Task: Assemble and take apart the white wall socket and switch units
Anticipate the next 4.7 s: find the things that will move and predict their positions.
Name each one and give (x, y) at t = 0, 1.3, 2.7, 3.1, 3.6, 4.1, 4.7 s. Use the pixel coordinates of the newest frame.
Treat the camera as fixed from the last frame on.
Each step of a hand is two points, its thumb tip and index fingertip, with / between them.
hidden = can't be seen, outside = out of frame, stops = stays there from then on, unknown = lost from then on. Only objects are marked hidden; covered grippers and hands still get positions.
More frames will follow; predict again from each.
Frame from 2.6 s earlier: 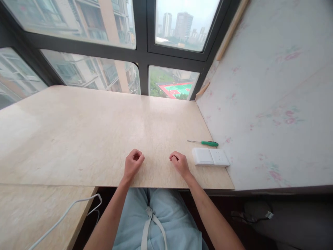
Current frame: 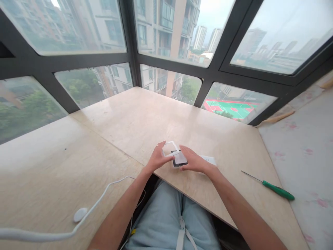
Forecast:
white switch unit with dark inner mechanism: (179, 158) (176, 152) (179, 158) (177, 158) (177, 157) (176, 156) (178, 158)
white square switch frame: (170, 148) (132, 144) stops
green-handled screwdriver: (268, 185) (268, 185) (268, 185) (268, 185) (268, 185) (266, 182) (259, 172)
left hand: (173, 157)/(166, 141) (181, 167)/(172, 141) (185, 165)/(178, 146) (184, 164)/(178, 148) (184, 163)/(175, 147) (182, 160)/(173, 145) (184, 164)/(171, 144)
right hand: (180, 170)/(176, 147) (178, 163)/(180, 144) (184, 157)/(183, 149) (181, 157)/(178, 149) (185, 157)/(179, 151) (266, 179)/(262, 169) (257, 179)/(257, 180)

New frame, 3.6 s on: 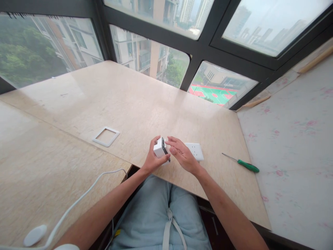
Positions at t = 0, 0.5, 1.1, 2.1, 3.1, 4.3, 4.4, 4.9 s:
white switch unit with dark inner mechanism: (162, 149) (160, 147) (163, 149) (164, 154) (162, 153) (161, 153) (162, 154) (155, 144)
green-handled screwdriver: (241, 162) (241, 161) (238, 155) (194, 161) (189, 168) (181, 162) (182, 163) (211, 146)
small white switch rocker: hidden hidden hidden hidden hidden (203, 119) (207, 124) (233, 114)
left hand: (169, 154)/(160, 137) (167, 151)/(157, 135) (169, 156)/(155, 134) (170, 160)/(164, 143) (168, 159)/(161, 142) (167, 159)/(159, 142) (167, 160)/(160, 143) (157, 151)/(147, 137)
right hand: (170, 149)/(164, 143) (241, 159)/(239, 150) (236, 161)/(236, 162) (198, 163)/(194, 164) (192, 169)/(191, 176) (183, 167)/(180, 161) (185, 167)/(180, 163) (214, 148)/(209, 149)

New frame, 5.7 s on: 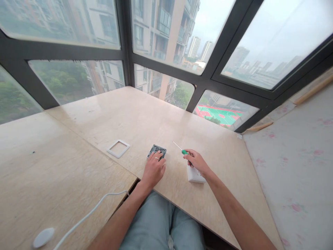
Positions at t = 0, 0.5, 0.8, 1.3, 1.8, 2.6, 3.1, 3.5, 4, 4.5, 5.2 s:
white switch unit with dark inner mechanism: (157, 153) (150, 155) stops
green-handled screwdriver: (184, 151) (178, 144) (172, 143) (161, 143) (160, 142) (157, 145) (156, 145) (159, 145) stops
left hand: (164, 163)/(166, 162) (153, 162)/(146, 145) (155, 164)/(149, 146) stops
right hand: (184, 156)/(182, 152) (182, 144)/(190, 134) (175, 133)/(180, 130) (161, 135)/(165, 133) (158, 131)/(164, 136) (157, 148)/(151, 137) (157, 147)/(151, 136) (162, 148)/(154, 138) (161, 149)/(153, 135) (158, 146)/(156, 134) (163, 142)/(162, 141)

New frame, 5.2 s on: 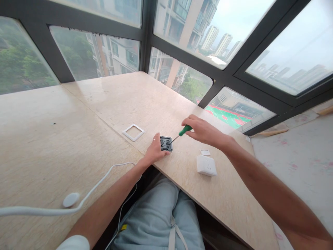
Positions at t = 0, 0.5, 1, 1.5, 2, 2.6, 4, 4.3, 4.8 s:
green-handled screwdriver: (182, 133) (179, 129) (173, 131) (173, 133) (173, 132) (173, 133) (173, 133) (168, 131) (170, 131)
right hand: (184, 131)/(182, 130) (184, 130)/(183, 125) (176, 132)/(176, 128) (177, 134)/(176, 130) (177, 133)/(178, 129) (178, 133)/(178, 130) (174, 131)/(178, 129) (168, 124)/(171, 127) (167, 120)/(175, 126)

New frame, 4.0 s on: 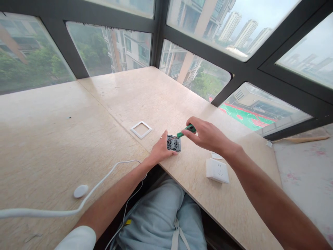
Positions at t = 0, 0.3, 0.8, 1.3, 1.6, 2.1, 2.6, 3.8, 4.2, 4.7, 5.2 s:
green-handled screwdriver: (182, 133) (177, 131) (179, 131) (180, 132) (177, 130) (176, 129) (176, 128) (178, 131) (179, 132) (179, 132) (184, 128)
right hand: (184, 132)/(188, 130) (177, 124)/(180, 127) (176, 119)/(185, 126) (177, 121)/(184, 127) (177, 131)/(171, 118) (177, 131)/(171, 116) (178, 130)/(173, 118) (179, 125)/(181, 122) (179, 121)/(186, 124) (180, 123)/(185, 122) (185, 122)/(187, 123)

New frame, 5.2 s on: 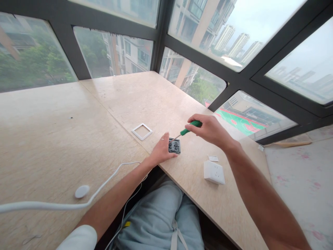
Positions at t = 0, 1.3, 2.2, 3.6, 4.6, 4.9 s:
green-handled screwdriver: (185, 131) (184, 148) (184, 149) (193, 141) (195, 138) (196, 138)
left hand: (177, 155)/(170, 132) (174, 159)/(172, 139) (172, 160)/(174, 144) stops
right hand: (187, 125)/(188, 126) (186, 154)/(186, 150) (184, 156)/(185, 150) (197, 140)/(202, 134) (200, 132)/(205, 132) (202, 132)/(205, 134)

